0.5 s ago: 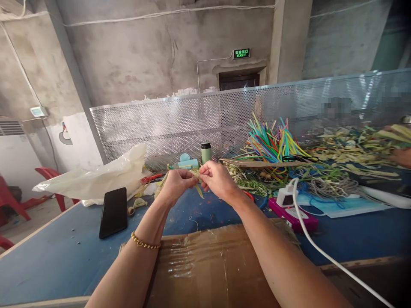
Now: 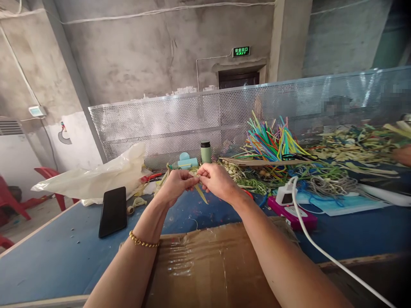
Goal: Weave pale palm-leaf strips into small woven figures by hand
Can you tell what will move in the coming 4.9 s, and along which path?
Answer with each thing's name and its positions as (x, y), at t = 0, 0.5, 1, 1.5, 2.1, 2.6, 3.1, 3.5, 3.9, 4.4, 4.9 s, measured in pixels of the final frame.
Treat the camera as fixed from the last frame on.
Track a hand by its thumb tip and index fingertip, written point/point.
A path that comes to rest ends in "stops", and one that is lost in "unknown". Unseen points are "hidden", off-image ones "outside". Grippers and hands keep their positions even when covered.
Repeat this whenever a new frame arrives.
pale palm-leaf woven figure: (197, 180) (195, 173) (195, 172) (195, 173) (198, 182) (195, 173) stops
left hand: (203, 180)/(197, 185) (195, 169)/(193, 175) (194, 169)/(192, 175) (196, 170)/(194, 176) (208, 187)/(204, 189) (197, 171)/(195, 177) (199, 170)/(197, 177) (196, 169)/(195, 173) (201, 172)/(201, 174) (199, 178)/(198, 180) (201, 170)/(198, 177)
right hand: (200, 178)/(198, 179) (201, 163)/(207, 165) (205, 160)/(205, 166) (199, 172)/(199, 177) (197, 177)/(199, 180) (199, 163)/(206, 172) (200, 168)/(200, 172) (195, 168)/(198, 173) (197, 171)/(200, 176) (196, 173)/(202, 179) (198, 169)/(199, 177)

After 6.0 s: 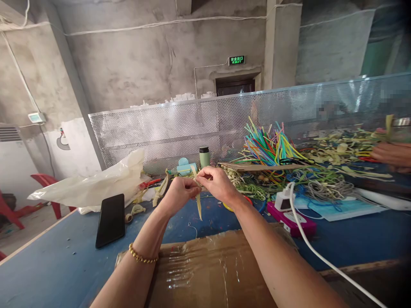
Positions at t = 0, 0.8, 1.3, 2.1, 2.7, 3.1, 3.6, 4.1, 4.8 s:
pale palm-leaf woven figure: (196, 182) (196, 181) (195, 180) (194, 181) (187, 176) (193, 176) (188, 174) (185, 174) (196, 176)
left hand: (202, 189)/(197, 198) (200, 181)/(197, 187) (202, 184)/(198, 190) (199, 181)/(195, 185) (189, 172)/(187, 178) (194, 173)/(191, 179) (188, 170)/(187, 178) (185, 169)/(183, 176) (202, 175)/(200, 182)
right hand: (197, 178)/(197, 182) (198, 182)/(198, 185) (197, 178)/(197, 182) (197, 177)/(196, 182) (200, 169)/(200, 175) (192, 183)/(195, 193) (189, 186)/(193, 196) (189, 183)/(196, 194) (199, 173)/(202, 179)

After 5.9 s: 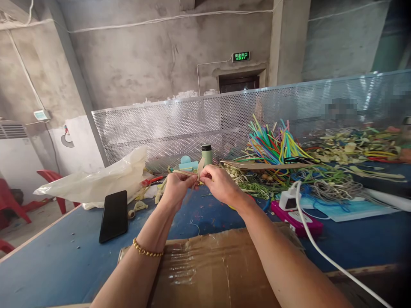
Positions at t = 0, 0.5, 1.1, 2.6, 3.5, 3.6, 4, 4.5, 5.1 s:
pale palm-leaf woven figure: (198, 175) (198, 176) (198, 174) (199, 179) (203, 182) (202, 182) (193, 175) stops
left hand: (202, 176)/(200, 185) (206, 180)/(204, 181) (204, 178)/(202, 179) (205, 183)/(202, 190) (208, 194)/(207, 195) (208, 195)/(206, 196) (197, 177)/(195, 178) (199, 173)/(196, 176) (196, 170)/(193, 172)
right hand: (202, 178)/(202, 182) (204, 177)/(203, 179) (205, 175)/(204, 178) (207, 168)/(206, 169) (199, 178)/(201, 181) (198, 179)/(201, 182) (210, 162)/(209, 164) (194, 182)/(201, 191) (196, 186)/(199, 192)

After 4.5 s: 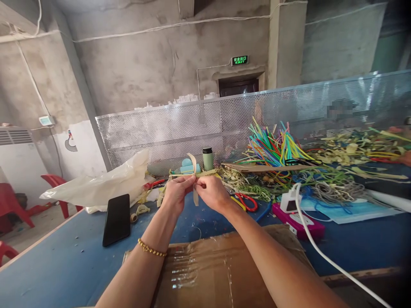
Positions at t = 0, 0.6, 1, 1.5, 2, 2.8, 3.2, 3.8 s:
pale palm-leaf woven figure: (195, 175) (193, 175) (200, 184) stops
left hand: (200, 176)/(197, 179) (196, 174)/(194, 175) (206, 187)/(205, 186) (207, 181)/(206, 186) (209, 187)/(208, 192) (207, 191)/(207, 194) (208, 196)/(208, 197) (206, 194)/(203, 200)
right hand: (195, 185)/(202, 194) (197, 189)/(200, 196) (204, 175)/(208, 181) (202, 177)/(205, 183) (203, 179)/(206, 184) (202, 183)/(203, 188) (200, 187)/(202, 190) (200, 179)/(202, 186)

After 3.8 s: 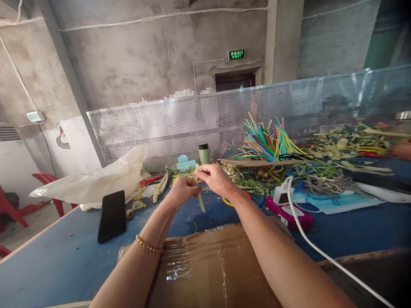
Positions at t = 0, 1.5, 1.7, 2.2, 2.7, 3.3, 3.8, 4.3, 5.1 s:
pale palm-leaf woven figure: (196, 181) (195, 180) (195, 180) (195, 181) (192, 180) (193, 176) (193, 175) (191, 175) (195, 176)
left hand: (201, 189)/(199, 194) (201, 189)/(198, 193) (201, 187)/(198, 191) (199, 190)/(196, 195) (197, 182)/(195, 185) (197, 179)/(196, 179) (192, 177)/(194, 176) (194, 174)/(194, 176) (204, 178)/(202, 177)

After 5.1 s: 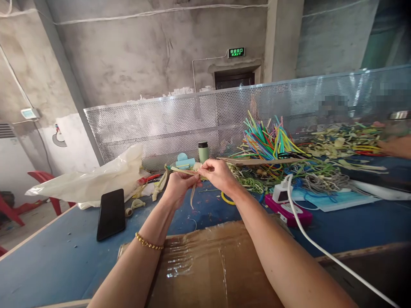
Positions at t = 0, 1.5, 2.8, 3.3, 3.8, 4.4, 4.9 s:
pale palm-leaf woven figure: (196, 175) (190, 169) (193, 170) (195, 169) (197, 175) (200, 180) (196, 183)
left hand: (205, 177)/(202, 176) (194, 169)/(191, 170) (198, 173)/(197, 172) (197, 170)/(196, 172) (201, 173)/(200, 179) (204, 181)/(202, 185) (201, 182)/(198, 184)
right hand: (198, 170)/(202, 174) (195, 176)/(196, 181) (197, 170)/(196, 174) (197, 171)/(199, 175) (199, 167)/(205, 174) (201, 172)/(204, 177) (199, 164)/(199, 164)

